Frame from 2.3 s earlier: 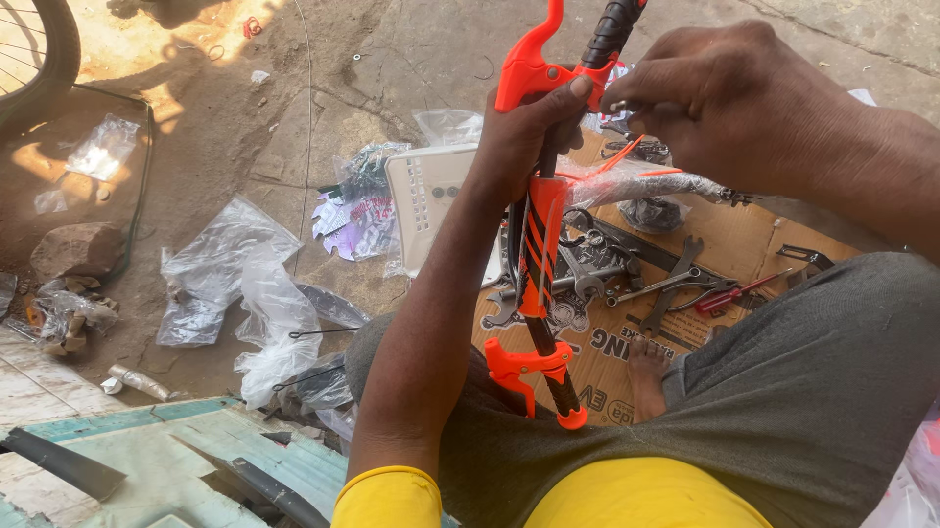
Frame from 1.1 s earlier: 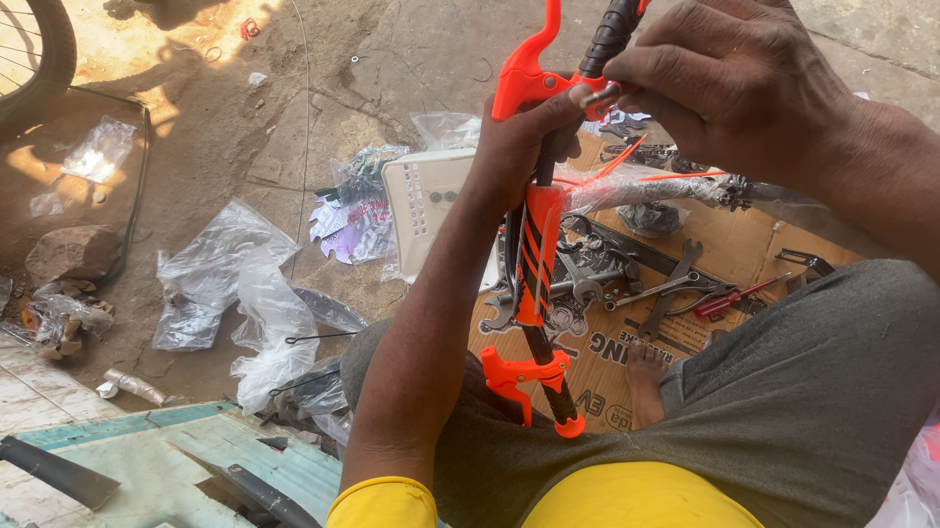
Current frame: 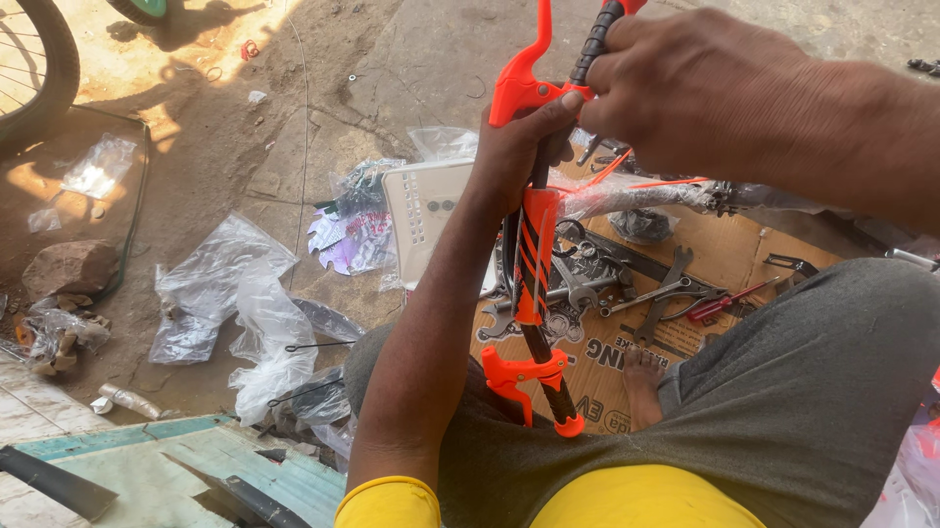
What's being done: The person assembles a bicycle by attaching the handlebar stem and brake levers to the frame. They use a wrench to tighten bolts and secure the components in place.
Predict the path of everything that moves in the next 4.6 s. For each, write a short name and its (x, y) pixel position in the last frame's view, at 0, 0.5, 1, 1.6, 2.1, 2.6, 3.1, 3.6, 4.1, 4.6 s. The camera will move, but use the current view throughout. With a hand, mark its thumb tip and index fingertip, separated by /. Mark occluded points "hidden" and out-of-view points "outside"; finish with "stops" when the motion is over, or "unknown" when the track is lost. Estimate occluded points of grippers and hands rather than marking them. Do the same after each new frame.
small bicycle with orange brake levers and white basket: (595, 198) (588, 200) (588, 196) (599, 192) (583, 220) (563, 234) (568, 233) (592, 204) (603, 196) (603, 197)
three-way Y socket wrench: (592, 144) (596, 95) (623, 96) (633, 80) (627, 103) (622, 126) (618, 109) (600, 112) (630, 116) (582, 105)
left hand: (570, 100)/(569, 115) (578, 100)/(580, 115) (595, 123)/(577, 156) (609, 149)/(593, 159) (588, 168)/(569, 171) (606, 155)/(572, 105) (599, 143)/(590, 92) (617, 152)/(586, 49) (612, 134)/(610, 121) (608, 139)/(604, 127)
right hand: (626, 134)/(606, 120) (624, 119)/(629, 113) (647, 139)/(628, 84) (611, 84)/(613, 93) (648, 152)/(634, 142) (609, 150)/(611, 126) (650, 151)/(628, 120) (620, 152)/(646, 121) (610, 125)/(631, 80) (589, 127)/(640, 147)

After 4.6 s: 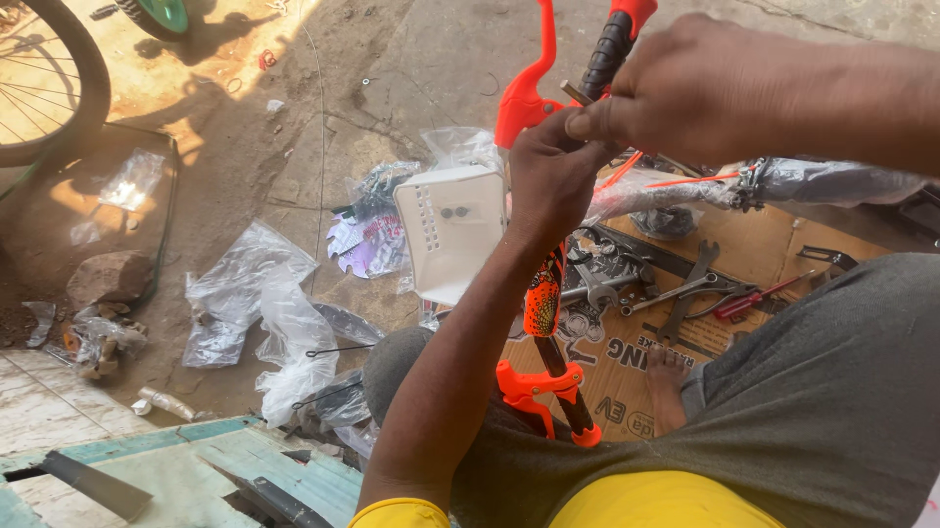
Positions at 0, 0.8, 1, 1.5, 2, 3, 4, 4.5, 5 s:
small bicycle with orange brake levers and white basket: (617, 197) (584, 227) (587, 221) (585, 226) (601, 211) (611, 208) (608, 201) (574, 202) (624, 175)
three-way Y socket wrench: (590, 106) (566, 164) (582, 138) (624, 72) (666, 59) (631, 93) (621, 122) (688, 83) hidden
left hand: (621, 138)/(617, 125) (613, 142)/(613, 140) (618, 142)/(615, 134) (624, 142)/(624, 125) (622, 138)/(626, 120) (631, 133)/(629, 122) (603, 137)/(601, 121) (573, 142)/(577, 117) (570, 98)/(578, 67)
right hand: (597, 129)/(652, 147) (671, 153)/(655, 130) (661, 146)/(654, 123) (650, 174)/(670, 137) (674, 130)/(671, 120) (592, 116)/(622, 148) (593, 90)/(601, 124) (649, 130)/(632, 131) (602, 232)/(598, 225)

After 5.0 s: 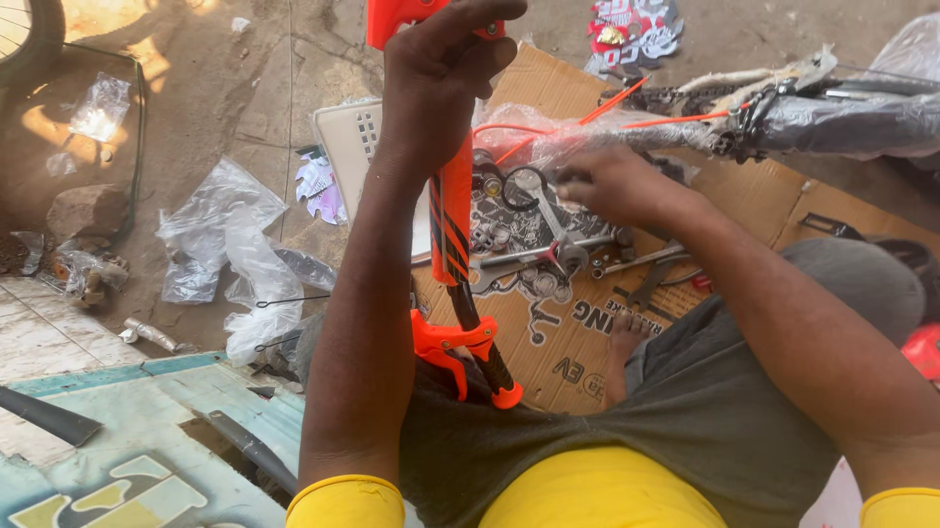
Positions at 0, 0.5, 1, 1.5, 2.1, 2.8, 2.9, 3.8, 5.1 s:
small bicycle with orange brake levers and white basket: (566, 142) (620, 143) (617, 85) (641, 66) (639, 160) (588, 162) (587, 160) (708, 125) (711, 124)
left hand: (507, 48)/(514, 10) (499, 163)/(525, 120) (535, 323)/(556, 274) (417, 313)/(416, 297) (485, 102)/(454, 85) (438, 82)/(427, 84) (434, 81)/(424, 76) (637, 93)/(616, 86) (733, 297)/(748, 292)
right hand: (566, 193)/(567, 184) (446, 91)/(450, 97) (462, 11)/(455, 3) unknown

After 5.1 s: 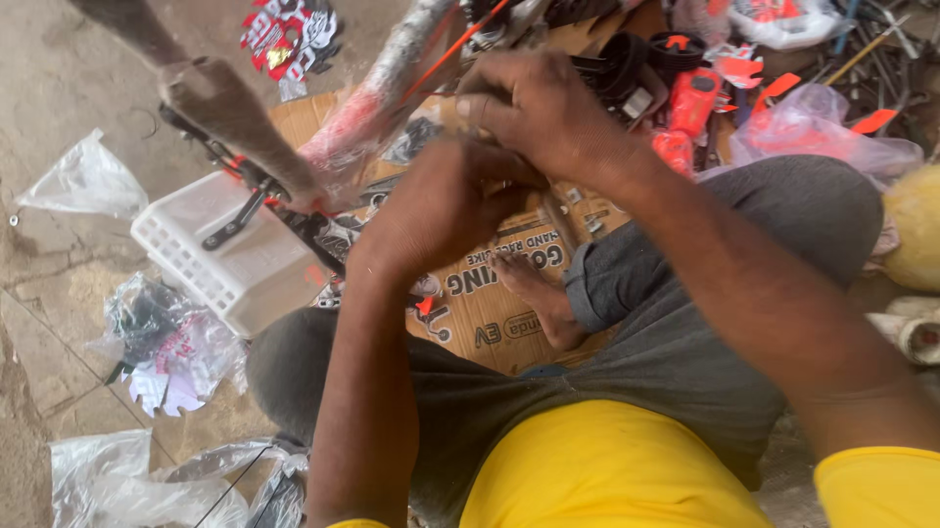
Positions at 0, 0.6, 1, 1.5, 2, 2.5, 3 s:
small bicycle with orange brake levers and white basket: (385, 81) outside outside (412, 63) (380, 120) (412, 51) (412, 62)
left hand: (523, 199)/(531, 184) (425, 119)/(404, 87) (451, 105)/(424, 69) (422, 254)/(388, 223) (436, 206)/(428, 190) (300, 179)/(269, 161) (308, 152)/(303, 130)
right hand: (467, 112)/(471, 105) (361, 72)/(355, 23) (342, 62)/outside (379, 159)/(364, 156) (394, 118)/(374, 104) (333, 114)/(335, 122) (326, 125)/(334, 133)

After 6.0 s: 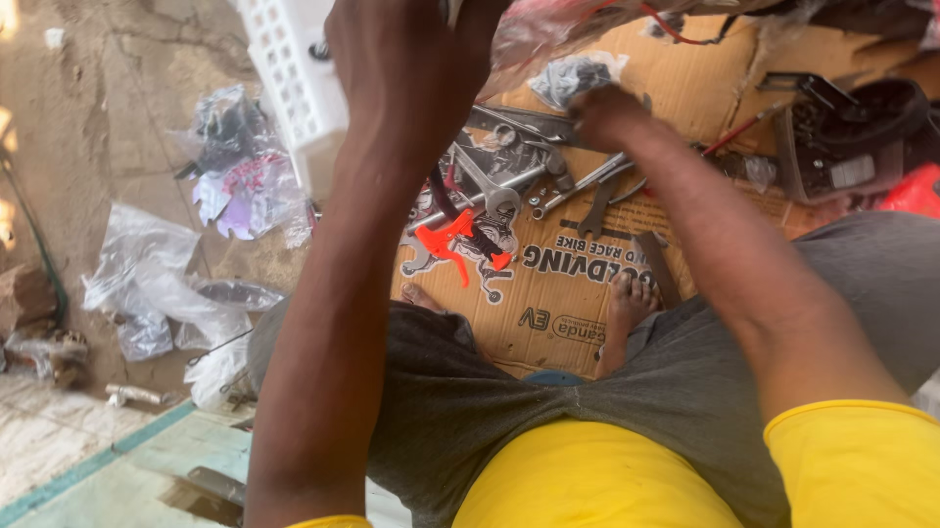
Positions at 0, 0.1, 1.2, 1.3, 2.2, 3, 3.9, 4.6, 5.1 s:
small bicycle with orange brake levers and white basket: (551, 22) (555, 32) (601, 48) (601, 48) (601, 48) (601, 48) (601, 48) (624, 34) (624, 31)
metal pliers: hidden hidden (633, 181) (627, 183) (627, 178) (789, 176) (620, 180) (498, 222) (503, 173)
red-handled screwdriver: (723, 141) (723, 141) (728, 139) (730, 135) (698, 215) stops
left hand: outside (498, 43)/(455, 32) (552, 191)/(561, 182) (536, 193)/(546, 182) (482, 178)/(494, 151) (617, 211)/(621, 162) (539, 142)/(533, 120) (457, 42)/(464, 58) (468, 48)/(479, 49)
right hand: (575, 126)/(566, 115) (628, 122)/(611, 107) (643, 183)/(646, 151) (644, 185)/(643, 166) (628, 185)/(627, 185) (784, 141)/(746, 151) (614, 193)/(593, 180) (509, 268)/(498, 263) (515, 238)/(486, 202)

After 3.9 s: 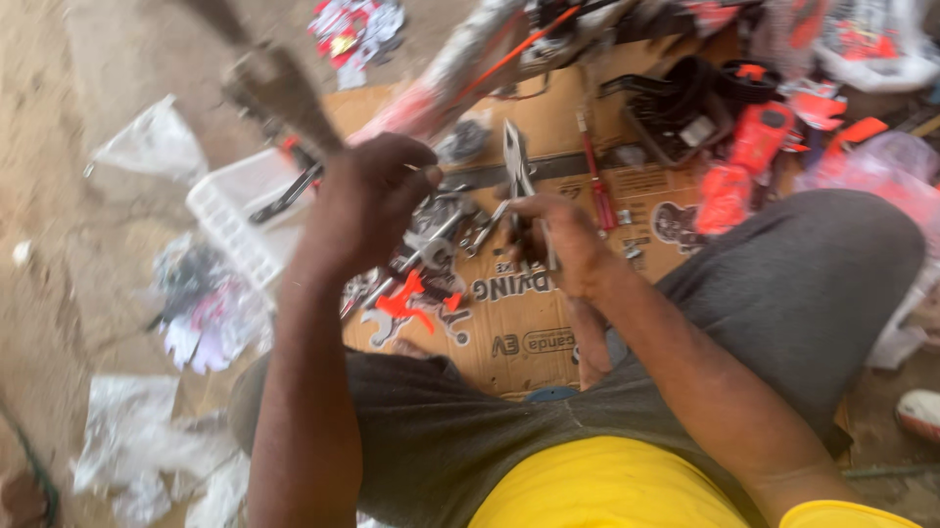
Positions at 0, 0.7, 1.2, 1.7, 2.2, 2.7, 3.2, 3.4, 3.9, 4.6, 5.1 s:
small bicycle with orange brake levers and white basket: (448, 73) (441, 73) (439, 70) (444, 67) (448, 63) (453, 59) (451, 60) (457, 57) (464, 48) (467, 49) (474, 48)
metal pliers: (520, 191) (437, 262) (417, 214) (422, 201) (417, 208) (416, 207) (410, 208) (407, 215) (412, 201) (405, 202) (514, 107)
left hand: (431, 176)/(423, 164) (341, 127)/(356, 140) (350, 128)/(365, 130) (356, 130)/(366, 131) (324, 116)/(370, 123) (330, 137)/(359, 149) (330, 128)/(373, 155) (332, 125)/(368, 155) (334, 124)/(372, 143) (327, 119)/(368, 133) (366, 121)/(374, 141)
right hand: (518, 201)/(500, 199) (459, 296)/(453, 299) (445, 260)/(416, 244) (447, 260)/(437, 183) (430, 282)/(413, 199) (443, 275)/(425, 239) (431, 272)/(416, 263) (436, 267)/(420, 269) (426, 271)/(421, 223) (442, 268)/(412, 253) (536, 154)/(523, 152)

